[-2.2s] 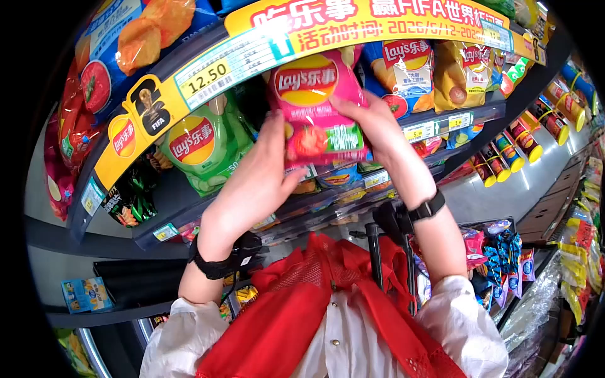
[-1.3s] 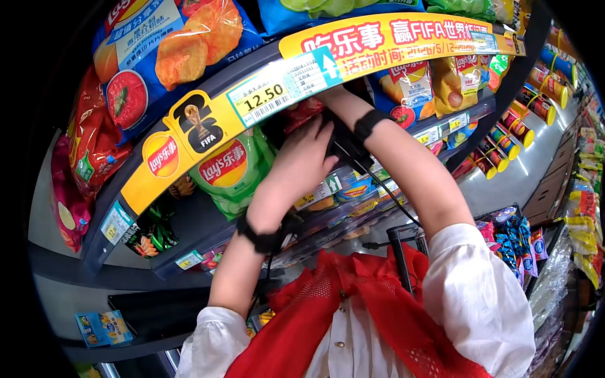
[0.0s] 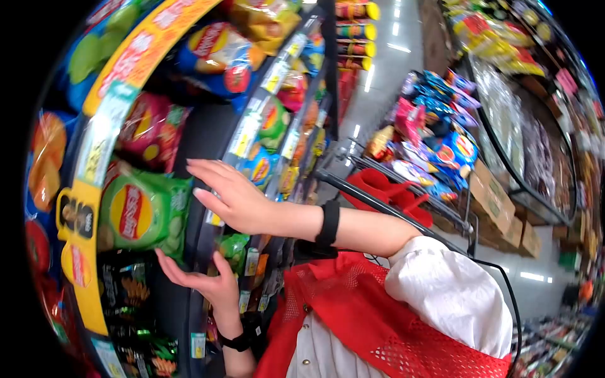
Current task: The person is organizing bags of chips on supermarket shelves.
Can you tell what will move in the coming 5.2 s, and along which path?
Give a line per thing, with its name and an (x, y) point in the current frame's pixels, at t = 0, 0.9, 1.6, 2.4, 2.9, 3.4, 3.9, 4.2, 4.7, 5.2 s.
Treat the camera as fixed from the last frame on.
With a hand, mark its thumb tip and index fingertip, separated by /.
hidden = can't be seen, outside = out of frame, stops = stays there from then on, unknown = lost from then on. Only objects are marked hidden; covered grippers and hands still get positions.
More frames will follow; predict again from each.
blue Lay's chip bag: (454, 154) (458, 152) (477, 168) (336, 99) (173, 140) (165, 154) (170, 152) (163, 141) stops
pink Lay's chip bag: (408, 121) (408, 121) (420, 120) (308, 219) (264, 295) (255, 277) (199, 250) (200, 270) (210, 228) (210, 196)
left hand: (212, 247)/(165, 251) (428, 120)/(425, 102) (414, 105)/(411, 108) (271, 220)/(281, 206) (238, 314)/(241, 301) (217, 295)/(217, 280) (137, 260)/(142, 232) (142, 279)/(149, 251) (169, 280)/(166, 271) (195, 248)/(188, 244)
right hand: (203, 190)/(196, 165) (462, 153)/(460, 157) (489, 173)/(478, 168) (364, 89)/(353, 75) (161, 106)/(167, 93) (169, 151)/(146, 122) (169, 159)/(148, 126) (188, 214)/(155, 186) (225, 178)/(216, 170) (226, 130)/(226, 139)

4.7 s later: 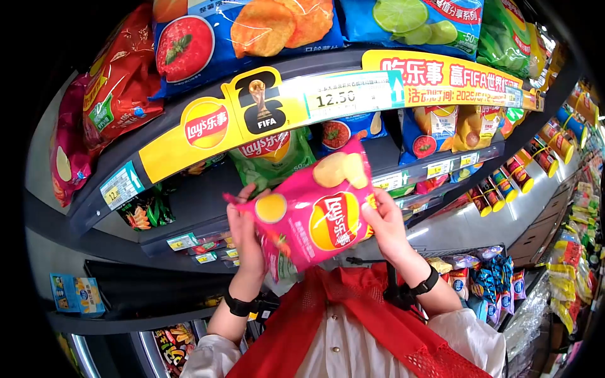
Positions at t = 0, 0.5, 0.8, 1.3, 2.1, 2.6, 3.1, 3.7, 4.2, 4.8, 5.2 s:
pink Lay's chip bag: (310, 213) (331, 194) (331, 187) (344, 202) (332, 187) (336, 207) (326, 217) (344, 240) (350, 184) (366, 132) (366, 131)
left hand: (247, 208)/(250, 198) (282, 207)/(281, 199) (276, 202)/(275, 195) (289, 218)/(287, 211) (290, 219)/(289, 220) (272, 216)/(274, 203) (264, 212)/(270, 199) (342, 267)/(326, 214) (343, 203)/(336, 183) (360, 125)/(325, 102) (364, 133)/(331, 110)
right hand: (360, 204)/(359, 190) (394, 180)/(386, 183) (402, 172)/(397, 172) (418, 162)/(408, 165) (397, 187)/(391, 194) (399, 208)/(398, 210) (389, 175)/(381, 176) (360, 218)/(362, 210) (380, 221)/(415, 177) (382, 143)/(411, 115) (384, 149)/(410, 122)

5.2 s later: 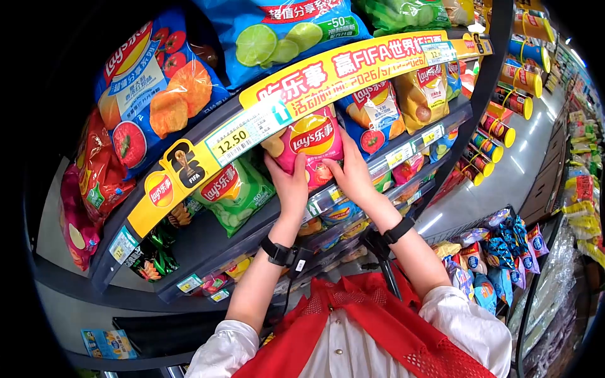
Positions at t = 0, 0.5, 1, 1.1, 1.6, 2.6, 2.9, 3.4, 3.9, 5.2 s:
green Lay's chip bag: (233, 193) (233, 193) (239, 189) (239, 189) (226, 204) (226, 190) (232, 189) (233, 185) (230, 184) (238, 184)
pink Lay's chip bag: (307, 146) (308, 148) (303, 156) (300, 157) (310, 146) stops
left hand: (302, 150)/(270, 140) (307, 175)/(262, 152) (242, 190)/(195, 188) (245, 188)/(199, 184) (260, 192)/(206, 176) (206, 184)/(202, 168) (198, 158)/(193, 144) (198, 150)/(194, 137) (195, 153)/(197, 142) (468, 291)/(487, 281)
right hand: (326, 157)/(342, 124) (314, 169)/(312, 138) (293, 156)/(301, 118) (291, 156)/(299, 119) (210, 190)/(198, 173) (232, 204)/(225, 175) (235, 204)/(231, 173) (237, 206)/(234, 177) (237, 204)/(228, 179) (459, 337)/(468, 330)

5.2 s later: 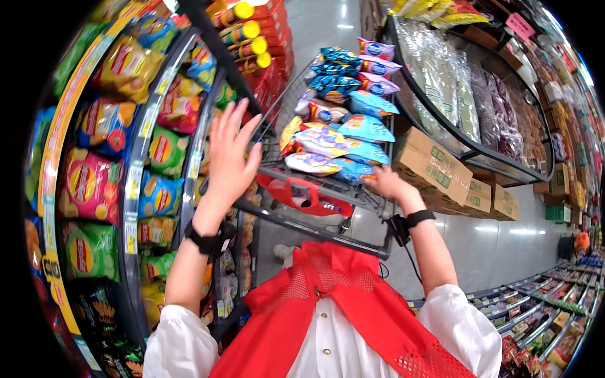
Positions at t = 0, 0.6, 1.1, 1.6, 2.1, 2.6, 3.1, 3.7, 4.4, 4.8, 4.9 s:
black and blue wavy chip bag: (334, 85) (347, 83) (329, 67) (249, 213) (152, 291) (111, 341) (107, 325) (99, 312) (103, 312) (99, 310) (99, 307)
metal shopping cart: (326, 156) (342, 149) (206, 204) stops
left hand: (254, 142)/(258, 115) (342, 90)/(342, 82) (294, 47)/(290, 46) (227, 202)/(225, 190) (140, 335)/(117, 331) (131, 344)/(116, 342) (104, 340)/(100, 331) (103, 315)/(102, 309) (94, 310)/(93, 307) (94, 317)/(88, 315) (100, 348)/(95, 344)
right hand: (366, 180)/(373, 167) (365, 201)/(368, 191) (375, 178)/(377, 166) (285, 221)/(275, 155) (174, 292)/(168, 268) (117, 331)/(104, 305) (105, 308)/(86, 294) (105, 304)/(87, 297) (105, 307)/(88, 298) (103, 304)/(85, 298) (103, 302)/(85, 293)

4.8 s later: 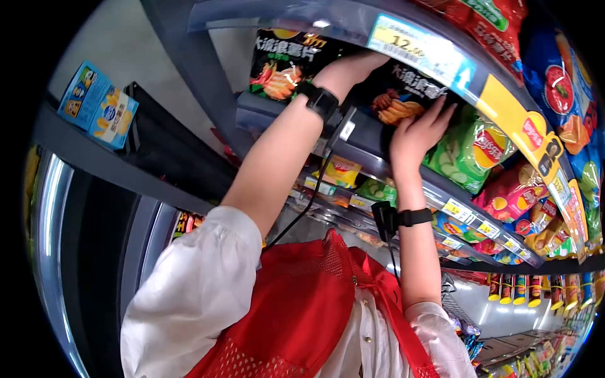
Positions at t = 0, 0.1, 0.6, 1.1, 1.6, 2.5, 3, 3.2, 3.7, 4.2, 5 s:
black and blue wavy chip bag: (408, 94) (409, 95) (409, 96) (415, 103) (417, 113) (417, 113) (417, 113) (417, 113) (410, 106) (419, 104) (419, 104)
black and green wavy chip bag: (285, 64) (285, 64) (301, 70) (335, 77) (345, 82) (347, 93) (338, 79) (332, 73) (340, 75) stops
left hand: (388, 61)/(387, 43) (363, 50)/(367, 40) (300, 45)/(275, 44) (284, 15)/(289, 20) (290, 7)/(294, 15) (294, 13)/(300, 18) (308, 32)/(307, 32) (334, 90)/(304, 47) (338, 101)/(311, 57) (425, 244)/(446, 230) (463, 346)/(472, 345)
right hand: (414, 114)/(444, 96) (416, 116)/(447, 99) (393, 105)/(437, 97) (371, 114)/(392, 85) (356, 125)/(364, 91) (314, 104)/(306, 75) (318, 86)/(313, 61) (368, 96)/(383, 69) (410, 112)/(452, 103) (462, 303)/(492, 313) outside

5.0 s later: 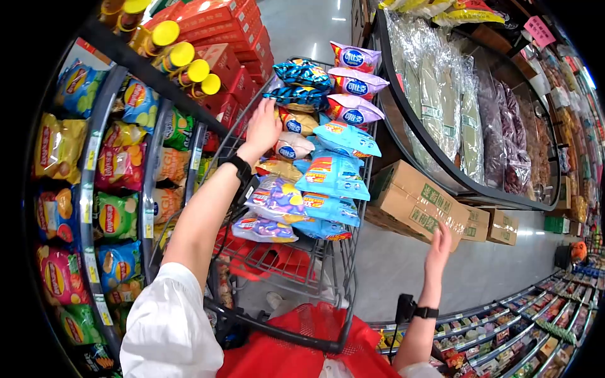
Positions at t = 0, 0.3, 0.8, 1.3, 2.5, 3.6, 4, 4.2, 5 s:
black and blue wavy chip bag: (297, 96) (303, 108) (253, 117) outside (105, 365) (104, 375) (105, 375) (105, 376) (100, 369)
left hand: (277, 116)/(272, 97) (288, 114)/(293, 98) (235, 138)/(231, 133) outside (113, 374)/(109, 374) outside (121, 376)/outside outside (121, 366)/(106, 371)
right hand: (434, 230)/(439, 221) (438, 257)/(441, 252) (421, 222)/(427, 207) (203, 362)/(175, 330) (106, 369)/(88, 352) unknown

